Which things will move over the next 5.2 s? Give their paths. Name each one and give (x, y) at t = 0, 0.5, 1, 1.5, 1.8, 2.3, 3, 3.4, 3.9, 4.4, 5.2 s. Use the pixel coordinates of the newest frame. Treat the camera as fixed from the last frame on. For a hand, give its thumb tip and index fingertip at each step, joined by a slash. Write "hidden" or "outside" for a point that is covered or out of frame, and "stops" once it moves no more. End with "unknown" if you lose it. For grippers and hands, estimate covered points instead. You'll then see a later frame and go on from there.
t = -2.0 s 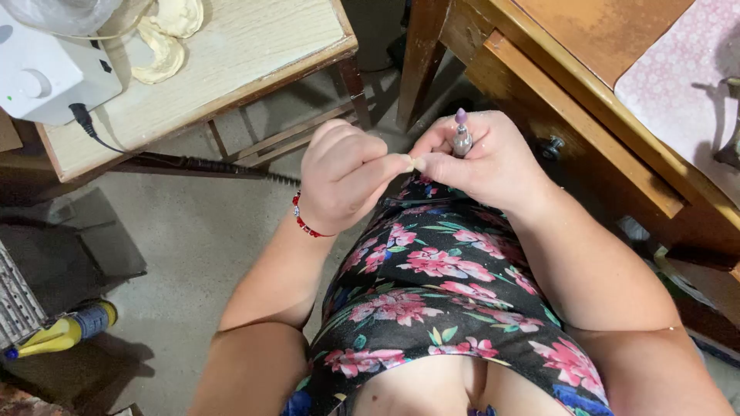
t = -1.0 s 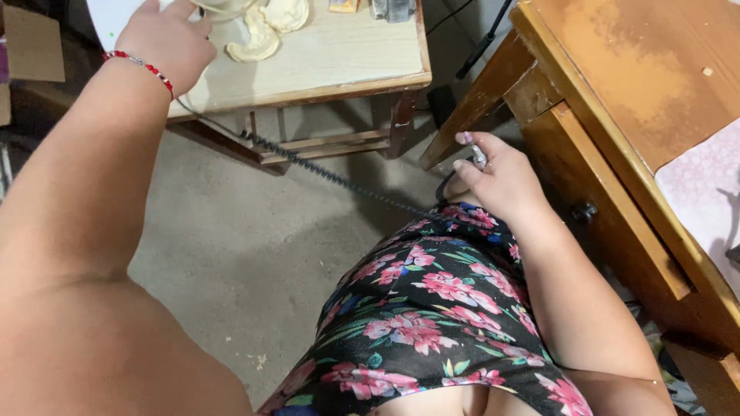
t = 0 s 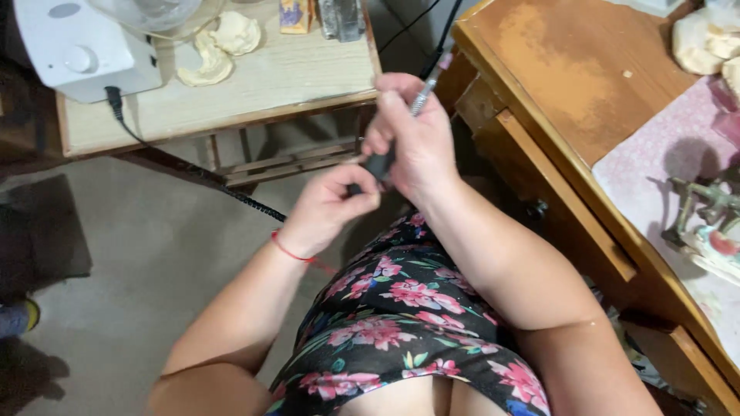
dark rotary dental handpiece: (391, 144) (259, 52) (284, 39) (290, 66) stops
dental articulator with green plaster casts: (705, 214) (705, 214) (705, 214) (705, 214) (705, 214) (715, 203) (702, 255) (696, 270) (662, 308) (648, 307) (654, 313)
left hand: (381, 198)/(378, 190) (277, 95)/(269, 88) (311, 90)/(309, 85) (640, 141)/(644, 144) (643, 100)/(624, 91) outside outside outside outside outside outside
right hand: (384, 94)/(382, 81) (395, 166)/(391, 140) (449, 189)/(449, 144) outside outside outside outside outside outside outside outside

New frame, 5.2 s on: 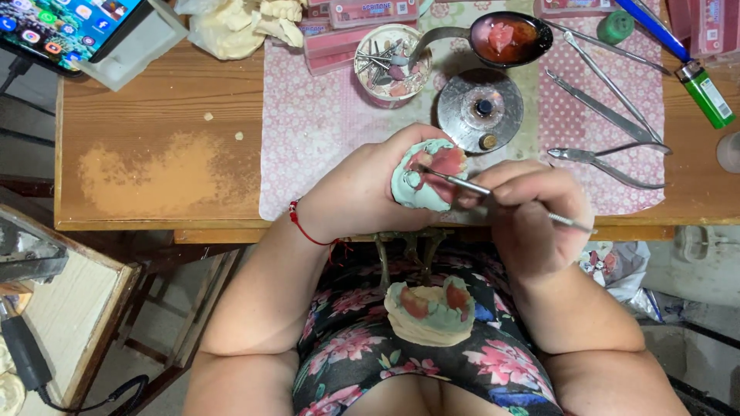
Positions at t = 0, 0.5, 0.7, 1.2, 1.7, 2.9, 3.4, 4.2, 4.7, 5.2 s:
thin metal wax spatula: (504, 198) (500, 222) (502, 223) (570, 129) (608, 94) (502, 232) (507, 231) (492, 233) (496, 231) (627, 96)
right hand: (529, 201)/(505, 199) (513, 233)/(490, 223) (517, 232)/(495, 222) (581, 120)/(562, 117) (639, 83)/(602, 80) (510, 245)/(481, 226) (514, 243)/(487, 230) (505, 264)/(482, 233) (515, 260)/(487, 224) (625, 79)/(610, 74)

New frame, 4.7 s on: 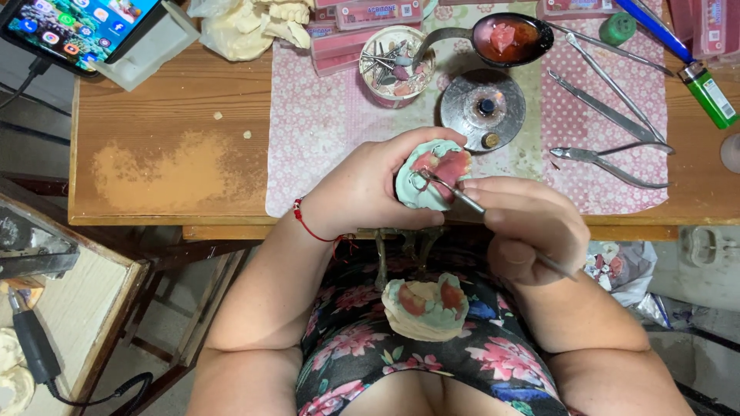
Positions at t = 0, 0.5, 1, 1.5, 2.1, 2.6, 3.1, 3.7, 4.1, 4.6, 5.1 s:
dental articulator with green plaster casts: (421, 240) (421, 238) (422, 238) (422, 243) (242, 255) (200, 285) (212, 276) (343, 249) stops
thin metal wax spatula: (499, 224) (630, 90) (635, 97) (603, 112) (575, 124) stops
small artificial tooth: (246, 135) (246, 135) (246, 135) (246, 135) (246, 135) (245, 135) (304, 147) (404, 166) (398, 169) (363, 193) (366, 194)
left hand: (438, 221)/(458, 144) (443, 221)/(460, 145) (441, 220)/(461, 144) (439, 220)/(456, 145) (252, 233)/(219, 154) (208, 264)/(174, 187) (226, 257)/(200, 174) (364, 242)/(368, 197) (369, 237)/(385, 203) (369, 232)/(392, 190) (367, 233)/(398, 190)
right hand: (518, 252)/(490, 217) (627, 73)/(612, 69) (643, 93)/(632, 85) (611, 122)/(617, 115) (522, 182)/(515, 174) (268, 136)/(244, 124) (275, 118)/(262, 111) (408, 166)/(416, 152) (400, 175)/(404, 152) (366, 199)/(367, 181) (366, 200)/(368, 187)

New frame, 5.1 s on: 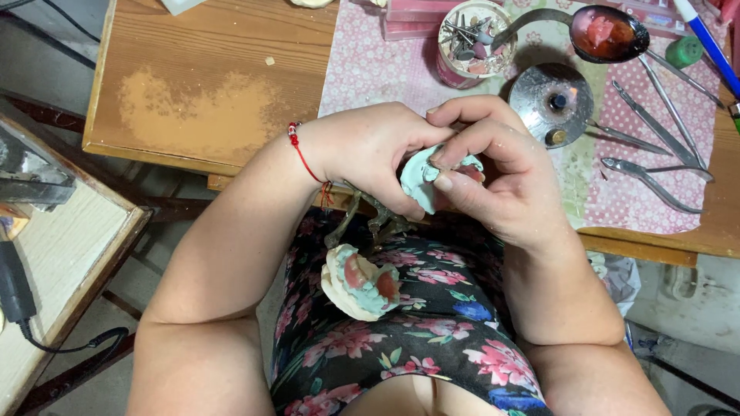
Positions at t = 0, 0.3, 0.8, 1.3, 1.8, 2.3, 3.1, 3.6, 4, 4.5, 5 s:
dental articulator with green plaster casts: (391, 225) (391, 225) (390, 225) (393, 224) (394, 224) (394, 225) (397, 217) (435, 162) (465, 205) (472, 211) (483, 196)
small artificial tooth: (444, 171) (444, 171) (445, 166) (446, 165) (446, 164) (441, 158) (434, 149) (433, 91) (463, 206) (462, 215) (467, 201)
left hand: (418, 214)/(456, 175) (419, 214)/(449, 176) (417, 213)/(454, 174) (418, 211)/(448, 171) (419, 210)/(445, 170) (419, 210)/(438, 168) (425, 209)/(471, 152) (457, 156)/(476, 31) (437, 118)/(546, 128) (457, 129)/(553, 137) (454, 209)/(493, 124)
right hand: (441, 178)/(442, 165) (441, 179)/(443, 166) (450, 179)/(441, 159) (448, 169)/(444, 158) (449, 168)/(445, 162) (445, 167)/(444, 159) (479, 194)/(507, 75) (416, 225)/(549, 119) (447, 247)/(521, 116) (455, 259)/(504, 139) (469, 222)/(518, 138)

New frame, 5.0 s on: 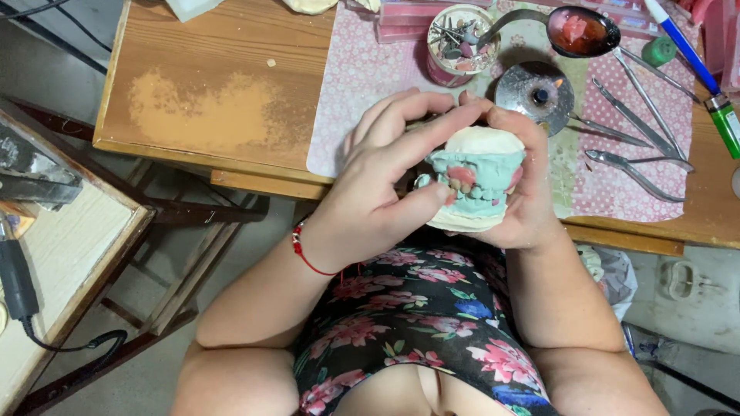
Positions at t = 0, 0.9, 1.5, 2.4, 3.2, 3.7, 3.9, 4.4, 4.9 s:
dental articulator with green plaster casts: (469, 180) (470, 181) (468, 181) (459, 174) (454, 169) (469, 172) stops
small artificial tooth: (454, 184) (452, 186) (450, 187) (438, 178) (449, 152) (464, 168) (464, 164) (459, 168) (456, 167)
left hand: (443, 191)/(475, 112) (451, 184)/(475, 115) (449, 184)/(473, 121) (415, 162)/(462, 116) (417, 155)/(452, 93) (465, 185)/(459, 181) (449, 167)/(457, 173) (447, 167)/(453, 179) (447, 171)/(450, 179)
right hand: (459, 207)/(500, 126) (447, 218)/(494, 125) (446, 215)/(492, 127) (457, 219)/(481, 114) (490, 168)/(519, 78) (485, 159)/(507, 118) (481, 156)/(508, 115) (477, 164)/(501, 119) (471, 164)/(500, 121)

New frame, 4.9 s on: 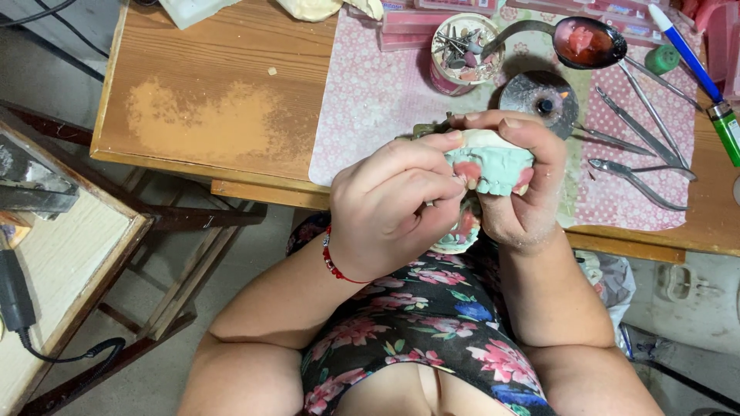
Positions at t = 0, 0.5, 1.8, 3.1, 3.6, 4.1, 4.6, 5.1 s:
dental articulator with green plaster casts: (474, 183) (474, 181) (475, 182) (468, 181) (469, 185) (469, 192) (498, 133) (432, 136)
left hand: (454, 185)/(457, 193) (458, 180)/(454, 189) (463, 178)/(470, 181) (446, 194)/(459, 130) (476, 230)/(471, 139) (457, 181)/(487, 166) (446, 215)/(415, 148) (448, 188)/(411, 94)
right hand: (477, 176)/(507, 134) (476, 171)/(510, 128) (485, 172)/(509, 131) (493, 193)/(523, 106) (469, 250)/(504, 121) (452, 244)/(487, 142) (459, 202)/(562, 110) (531, 189)/(548, 140)

